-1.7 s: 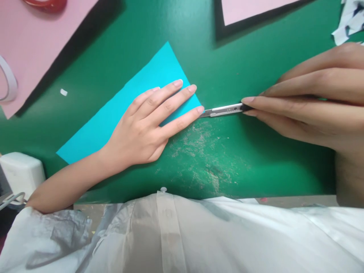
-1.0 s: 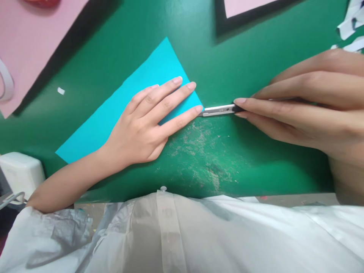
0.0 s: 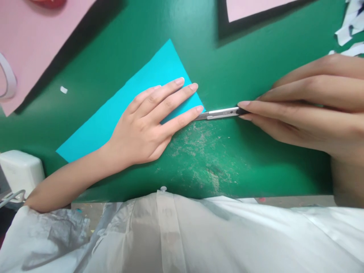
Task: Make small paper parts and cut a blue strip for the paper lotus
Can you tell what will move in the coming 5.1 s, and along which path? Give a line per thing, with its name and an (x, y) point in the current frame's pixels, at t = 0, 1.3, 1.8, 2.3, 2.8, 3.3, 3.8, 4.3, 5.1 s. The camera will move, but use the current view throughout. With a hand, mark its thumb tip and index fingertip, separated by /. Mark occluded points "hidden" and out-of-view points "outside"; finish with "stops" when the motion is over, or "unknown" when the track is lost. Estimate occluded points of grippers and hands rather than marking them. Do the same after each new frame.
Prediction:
folded blue paper sheet: (143, 86) (147, 80) (148, 80) (148, 80) (150, 77) (149, 77) (140, 78) (138, 84) (154, 69)
silver utility knife: (233, 112) (232, 113) (232, 114) (233, 114) (230, 115) (230, 117) (236, 111) (238, 100) (226, 111)
left hand: (176, 128)/(203, 111) (185, 123)/(214, 103) (183, 123)/(212, 102) (183, 122)/(212, 102) (184, 121)/(216, 101) (183, 121)/(215, 103) (182, 119)/(197, 94) (177, 130)/(178, 125) (187, 116)/(200, 105)
right hand: (246, 115)/(242, 110) (245, 117)/(248, 116) (241, 117)/(245, 118) (244, 115)/(245, 116) (242, 113)/(243, 111) (249, 120)/(244, 119) (244, 112)/(244, 101) (237, 109)/(239, 92) (240, 112)/(230, 103)

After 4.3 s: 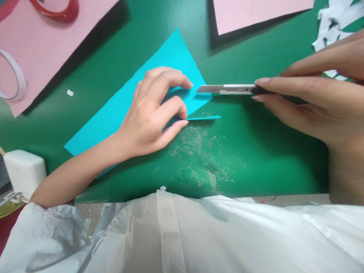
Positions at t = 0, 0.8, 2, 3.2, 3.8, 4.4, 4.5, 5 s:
folded blue paper sheet: (147, 73) (164, 54) (167, 76) (169, 76) (169, 78) (174, 75) (176, 72) (177, 72)
silver utility knife: (248, 89) (236, 100) (239, 99) (232, 104) (235, 103) (237, 101) (238, 101) (241, 101)
left hand: (184, 121)/(185, 116) (196, 104)/(210, 93) (189, 114)/(228, 84) (187, 113)/(228, 84) (190, 114)/(231, 80) (193, 111)/(226, 90) (193, 110)/(229, 86) (190, 110)/(226, 86)
right hand: (248, 99)/(249, 82) (252, 100)/(240, 93) (253, 99)/(248, 95) (246, 99)/(245, 100) (248, 99)/(246, 102) (249, 102)/(244, 94) (249, 101)/(245, 95) (253, 100)/(250, 97)

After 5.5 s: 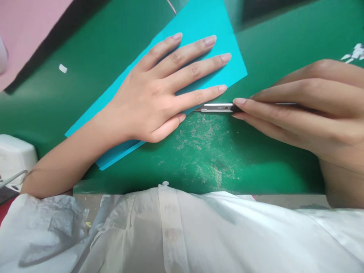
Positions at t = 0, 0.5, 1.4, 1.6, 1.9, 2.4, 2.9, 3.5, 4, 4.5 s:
folded blue paper sheet: (176, 71) (176, 70) (175, 77) (175, 76) (176, 75) (174, 76) (172, 77) (170, 76) (173, 74) (180, 72)
silver utility knife: (228, 108) (229, 110) (225, 112) (223, 112) (221, 111) (217, 115) (215, 120) (206, 124) (211, 121) (209, 120)
left hand: (185, 115)/(225, 91) (186, 114)/(225, 91) (171, 127)/(207, 105) (172, 129)/(207, 103) (172, 129)/(208, 104) (171, 129)/(207, 104) (169, 127)/(207, 104) (168, 129)/(206, 106) (164, 133)/(198, 110) (169, 132)/(203, 106)
right hand: (233, 102)/(240, 106) (240, 113)/(241, 117) (236, 115)/(237, 107) (235, 115)/(234, 111) (235, 116)/(233, 110) (235, 119)/(233, 113) (230, 123)/(227, 119) (221, 124)/(220, 122) (225, 126)/(220, 119) (216, 123)/(218, 117)

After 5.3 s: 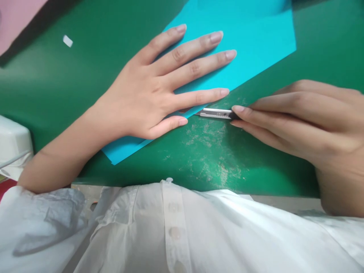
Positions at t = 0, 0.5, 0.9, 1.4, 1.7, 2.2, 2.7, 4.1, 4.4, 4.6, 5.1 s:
folded blue paper sheet: (213, 52) (214, 52) (214, 51) (213, 51) (213, 50) (212, 68) (212, 73) (211, 68) (210, 69) stops
silver utility knife: (226, 114) (229, 118) (222, 118) (223, 120) (218, 121) (222, 122) (221, 122) (214, 126) (208, 127) (208, 129) (202, 129)
left hand: (185, 121)/(232, 93) (187, 122)/(234, 90) (188, 120)/(226, 89) (191, 127)/(215, 89) (188, 127)/(232, 91) (170, 134)/(204, 114) (171, 138)/(206, 111) (171, 145)/(209, 107) (170, 144)/(208, 108) stops
right hand: (240, 122)/(235, 114) (240, 124)/(245, 120) (236, 128)/(235, 120) (236, 128)/(235, 123) (233, 132)/(231, 124) (232, 131)/(231, 122) (234, 127)/(230, 123) (229, 136)/(223, 126) (222, 135)/(216, 125) (223, 139)/(218, 130) (216, 137)/(211, 132)

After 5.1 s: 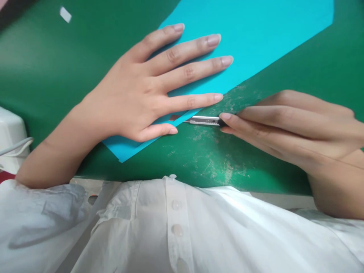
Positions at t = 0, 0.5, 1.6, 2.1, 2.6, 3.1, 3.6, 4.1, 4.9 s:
folded blue paper sheet: (235, 46) (233, 44) (234, 43) (230, 45) (228, 45) (226, 45) (224, 45) (224, 47) (216, 50)
silver utility knife: (215, 121) (218, 123) (230, 112) (228, 115) (224, 116) (225, 118) (219, 121) (218, 123) (211, 127)
left hand: (179, 134)/(225, 96) (180, 131)/(224, 92) (178, 123)/(226, 87) (179, 129)/(230, 99) (183, 130)/(225, 96) (178, 132)/(222, 97) (175, 132)/(222, 98) (176, 132)/(221, 100) (175, 142)/(219, 103)
right hand: (231, 129)/(225, 124) (231, 126)/(225, 122) (241, 117)/(238, 114) (245, 130)/(243, 114) (241, 131)/(235, 117) (233, 136)/(234, 127) (235, 129)/(228, 125) (227, 131)/(227, 127) (223, 136)/(220, 132)

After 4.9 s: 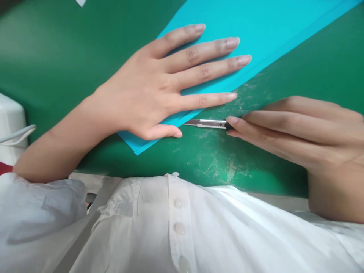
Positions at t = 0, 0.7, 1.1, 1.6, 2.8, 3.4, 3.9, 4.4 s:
folded blue paper sheet: (248, 39) (243, 40) (253, 32) (239, 42) (234, 47) (233, 47) (231, 47) (229, 46)
silver utility knife: (222, 124) (214, 128) (222, 124) (224, 122) (218, 126) (210, 131) (205, 133) (201, 136)
left hand: (191, 137)/(240, 98) (187, 137)/(235, 93) (171, 131)/(214, 102) (173, 130)/(214, 105) (172, 131)/(214, 106) (171, 133)/(213, 104) (170, 137)/(215, 105) (163, 147)/(200, 119)
right hand: (234, 134)/(231, 129) (228, 139)/(222, 136) (235, 133)/(228, 127) (236, 133)/(236, 122) (232, 136)/(227, 127) (223, 140)/(220, 136) unknown

